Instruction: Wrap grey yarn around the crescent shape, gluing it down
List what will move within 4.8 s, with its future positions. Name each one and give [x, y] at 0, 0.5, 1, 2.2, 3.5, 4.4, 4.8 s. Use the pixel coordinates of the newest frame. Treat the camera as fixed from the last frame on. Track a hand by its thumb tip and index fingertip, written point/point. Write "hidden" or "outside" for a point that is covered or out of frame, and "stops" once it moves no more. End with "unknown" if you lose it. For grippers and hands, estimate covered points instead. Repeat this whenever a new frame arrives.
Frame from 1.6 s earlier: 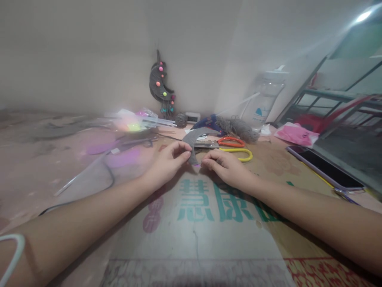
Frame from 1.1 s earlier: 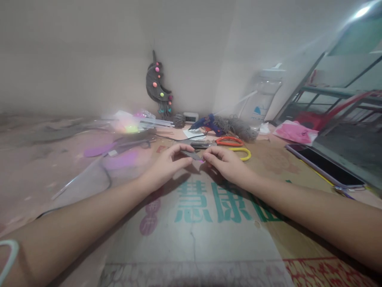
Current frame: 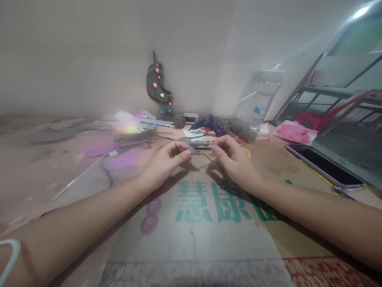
grey yarn-wrapped crescent: [189, 146] [186, 142] [193, 135] [196, 160] [195, 140] [204, 140] [200, 141]
left hand: [192, 153]/[187, 152] [192, 154]/[186, 155] [197, 163]/[196, 160] [194, 157]/[198, 156] [198, 163]/[191, 136] [195, 162]/[196, 159] [185, 152]/[187, 154]
right hand: [213, 147]/[214, 150] [204, 156]/[200, 158] [201, 161]/[202, 166] [199, 165]/[202, 169] [204, 157]/[199, 158] [201, 165]/[204, 168] [201, 161]/[205, 166]

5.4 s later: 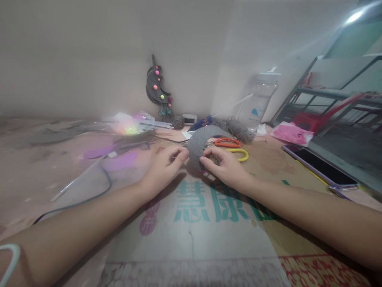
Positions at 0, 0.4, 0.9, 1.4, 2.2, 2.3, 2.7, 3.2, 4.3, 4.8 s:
grey yarn-wrapped crescent: [199, 140] [202, 137] [203, 138] [198, 139] [200, 134] [197, 132] [197, 140] [194, 132] [187, 127] [198, 167]
left hand: [190, 154]/[190, 159] [193, 162]/[189, 154] [192, 163]/[193, 160] [181, 151]/[182, 157] [193, 164]/[192, 163] [193, 165]/[192, 165] [184, 154]/[184, 157] [193, 155]/[191, 160] [187, 149]/[184, 156] [199, 163]/[196, 165]
right hand: [201, 159]/[205, 164] [203, 157]/[207, 162] [202, 158]/[205, 165] [204, 155]/[205, 160] [203, 159]/[203, 163] [202, 160]/[203, 164] [203, 156]/[204, 161] [202, 158]/[201, 163] [207, 152]/[203, 151] [195, 161]/[198, 162]

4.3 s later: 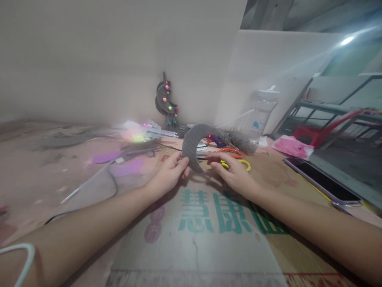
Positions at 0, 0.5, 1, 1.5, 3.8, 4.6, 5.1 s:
grey yarn-wrapped crescent: [192, 138] [202, 177] [178, 168] [170, 156] hidden [172, 149] [172, 149]
blue hot glue gun: [212, 139] [212, 139] [212, 139] [212, 139] [212, 139] [207, 135] [215, 127]
loose grey yarn strand: [207, 172] [207, 175] [207, 178] [207, 182] [196, 185] [202, 186] [202, 186]
left hand: [192, 158]/[189, 165] [203, 172]/[201, 175] [204, 177]/[207, 176] [192, 156]/[188, 172] unknown
right hand: [211, 162]/[206, 160] [200, 170]/[202, 171] [200, 168]/[206, 165] [206, 162]/[204, 171] [202, 168]/[202, 172] [210, 141]/[211, 137] [212, 135]/[213, 136]

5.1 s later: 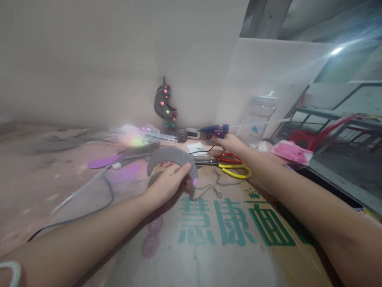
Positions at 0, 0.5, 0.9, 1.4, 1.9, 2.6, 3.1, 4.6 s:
blue hot glue gun: [215, 131] [239, 167] [235, 184] [233, 187] [234, 188] [234, 185] [235, 183] [223, 137]
left hand: [191, 163]/[188, 183] [192, 162]/[187, 183] [194, 166]/[185, 186] [194, 168]/[183, 188] [195, 168]/[183, 188] [195, 168]/[184, 188] [194, 167]/[182, 187] [192, 164]/[185, 184]
right hand: [212, 139]/[212, 140] [229, 175]/[230, 179] [227, 191]/[230, 194] [225, 195]/[224, 193] [224, 195]/[225, 193] [225, 191]/[226, 189] [225, 189]/[226, 187] [219, 143]/[220, 147]

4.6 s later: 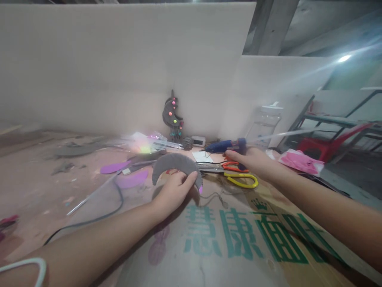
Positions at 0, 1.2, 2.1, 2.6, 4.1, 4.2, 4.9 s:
grey yarn-wrapped crescent: [177, 162] [176, 162] [182, 165] [183, 165] [196, 169] [200, 167] [201, 164]
blue hot glue gun: [227, 147] [211, 149] stops
left hand: [197, 172]/[190, 192] [197, 172]/[189, 193] [204, 181]/[201, 204] [206, 183]/[196, 204] [211, 193]/[198, 205] [213, 197]/[202, 199] [208, 205]/[212, 191]
right hand: [224, 152]/[224, 156] [216, 186]/[215, 178] [218, 188]/[214, 185] [212, 206]/[214, 201] [212, 194]/[218, 204] [213, 191]/[219, 200] [213, 190]/[218, 198]

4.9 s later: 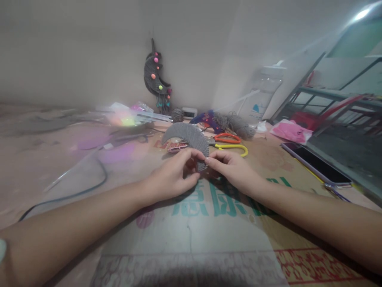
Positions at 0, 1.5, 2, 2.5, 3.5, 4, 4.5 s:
grey yarn-wrapped crescent: [190, 134] [196, 137] [197, 141] [190, 136] [174, 128] [180, 132] [181, 133]
loose grey yarn strand: hidden [192, 148] [194, 153] [208, 152] [227, 149] [214, 166] [202, 165]
left hand: [198, 174]/[203, 162] [186, 150]/[185, 149] [190, 151]/[190, 151] [199, 157]/[192, 167] [183, 145]/[173, 154] [190, 149]/[181, 160] [193, 152]/[183, 162]
right hand: [203, 159]/[208, 168] [205, 157]/[211, 165] [204, 158]/[210, 167] [202, 162]/[207, 170] [263, 145]/[278, 153] [236, 134]/[237, 144] [208, 180]/[198, 177]

